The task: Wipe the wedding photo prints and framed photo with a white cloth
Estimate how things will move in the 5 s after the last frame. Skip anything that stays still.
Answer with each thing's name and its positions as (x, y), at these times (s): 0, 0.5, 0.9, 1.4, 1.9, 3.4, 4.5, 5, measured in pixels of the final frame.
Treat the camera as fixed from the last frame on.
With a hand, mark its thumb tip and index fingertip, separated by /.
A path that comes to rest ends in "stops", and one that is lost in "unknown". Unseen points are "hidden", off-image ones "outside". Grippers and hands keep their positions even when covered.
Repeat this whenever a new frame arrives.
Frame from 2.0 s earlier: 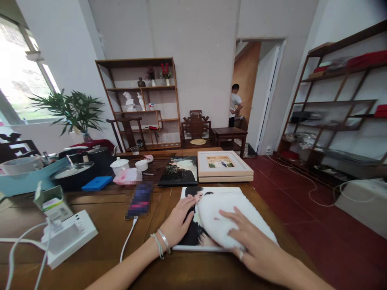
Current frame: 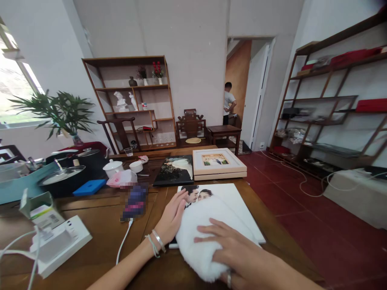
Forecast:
white fluffy cloth: (212, 235) (228, 197) (197, 188) (231, 190) (237, 233) (226, 190) (225, 191) (225, 232)
left hand: (184, 201)/(190, 193) (191, 212)/(198, 204) stops
right hand: (224, 276)/(206, 274) (224, 207)/(221, 208) (191, 195)/(194, 202) (226, 201)/(225, 204) (248, 275)/(241, 278) (224, 203)/(220, 203) (221, 203)/(219, 206) (227, 269)/(214, 264)

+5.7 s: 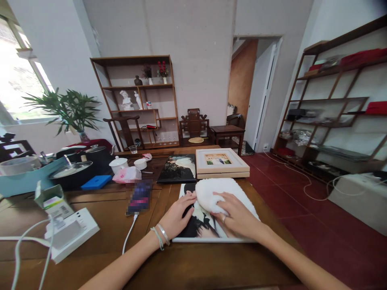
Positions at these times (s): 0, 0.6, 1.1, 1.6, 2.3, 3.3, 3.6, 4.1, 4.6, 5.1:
white fluffy cloth: (221, 197) (228, 203) (218, 209) (234, 205) (200, 186) (232, 209) (227, 187) (235, 221) (224, 195) (227, 199)
left hand: (194, 208)/(201, 201) (194, 209)/(200, 201) (189, 200)/(195, 193) (195, 209)/(200, 199) (196, 209)/(202, 205) stops
right hand: (217, 213)/(213, 211) (224, 220)/(221, 220) (221, 233)/(214, 232) (236, 221)/(236, 225) (197, 191)/(197, 198) (229, 227)/(226, 228) (224, 197)/(224, 201) (236, 249)/(233, 250) (223, 207)/(224, 211) (225, 216)/(221, 215)

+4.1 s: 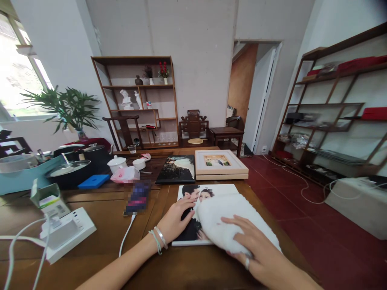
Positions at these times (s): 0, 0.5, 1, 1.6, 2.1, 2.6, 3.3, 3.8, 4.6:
white fluffy cloth: (233, 222) (223, 197) (226, 201) (222, 209) (221, 195) (229, 221) (217, 212) (237, 210) (194, 188)
left hand: (194, 212)/(199, 206) (194, 212)/(199, 206) (194, 212)/(199, 206) (194, 212)/(201, 205) (194, 212)/(199, 206) (194, 212)/(200, 205) (188, 202)/(193, 191) (194, 212)/(199, 197) (196, 214)/(203, 207)
right hand: (235, 251)/(231, 252) (221, 209)/(222, 212) (223, 218)/(219, 216) (221, 230)/(220, 231) (218, 211)/(214, 210) (231, 248)/(225, 249) (218, 242)/(207, 243) (233, 231)/(228, 225) (190, 195)/(191, 201)

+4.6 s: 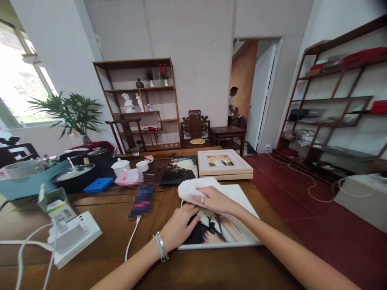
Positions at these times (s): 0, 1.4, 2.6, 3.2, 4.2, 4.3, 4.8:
white fluffy cloth: (198, 190) (228, 192) (225, 189) (237, 228) (233, 225) (237, 232) (237, 212)
left hand: (201, 216)/(208, 209) (198, 215)/(204, 201) stops
right hand: (194, 197)/(195, 203) (226, 204)/(223, 206) (222, 197)/(225, 203) (235, 257)/(232, 253) (230, 252)/(225, 249) (235, 263)/(230, 260) (229, 228)/(223, 226)

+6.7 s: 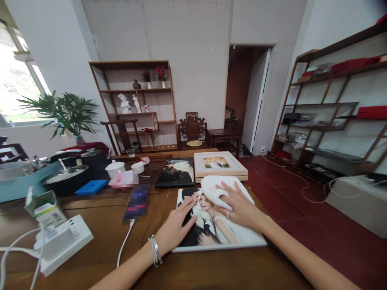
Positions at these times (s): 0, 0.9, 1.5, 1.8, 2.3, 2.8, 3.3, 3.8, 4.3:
white fluffy cloth: (223, 193) (228, 219) (223, 203) (234, 239) (225, 202) (230, 216) (221, 250) (238, 212) (196, 191)
right hand: (218, 210)/(216, 203) (239, 249)/(224, 245) (231, 226)/(217, 222) (254, 281)/(236, 283) (229, 222)/(219, 218) (238, 244)/(222, 242) outside (244, 232)/(235, 225) (191, 199)/(190, 201)

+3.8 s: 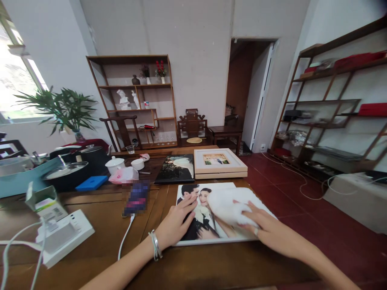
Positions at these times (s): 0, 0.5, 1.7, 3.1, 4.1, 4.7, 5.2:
white fluffy cloth: (237, 207) (196, 187) (227, 197) (233, 231) (215, 210) (235, 213) (197, 187)
left hand: (195, 214)/(202, 202) (195, 213)/(203, 203) (194, 212)/(198, 198) (193, 211)/(199, 199) (190, 202)/(192, 189) (196, 214)/(202, 200) (195, 214)/(202, 203)
right hand: (243, 227)/(234, 220) (191, 194)/(190, 196) (233, 218)/(224, 216) (247, 270)/(232, 270) (222, 238)/(207, 236) (243, 240)/(234, 235) (192, 193)/(192, 197)

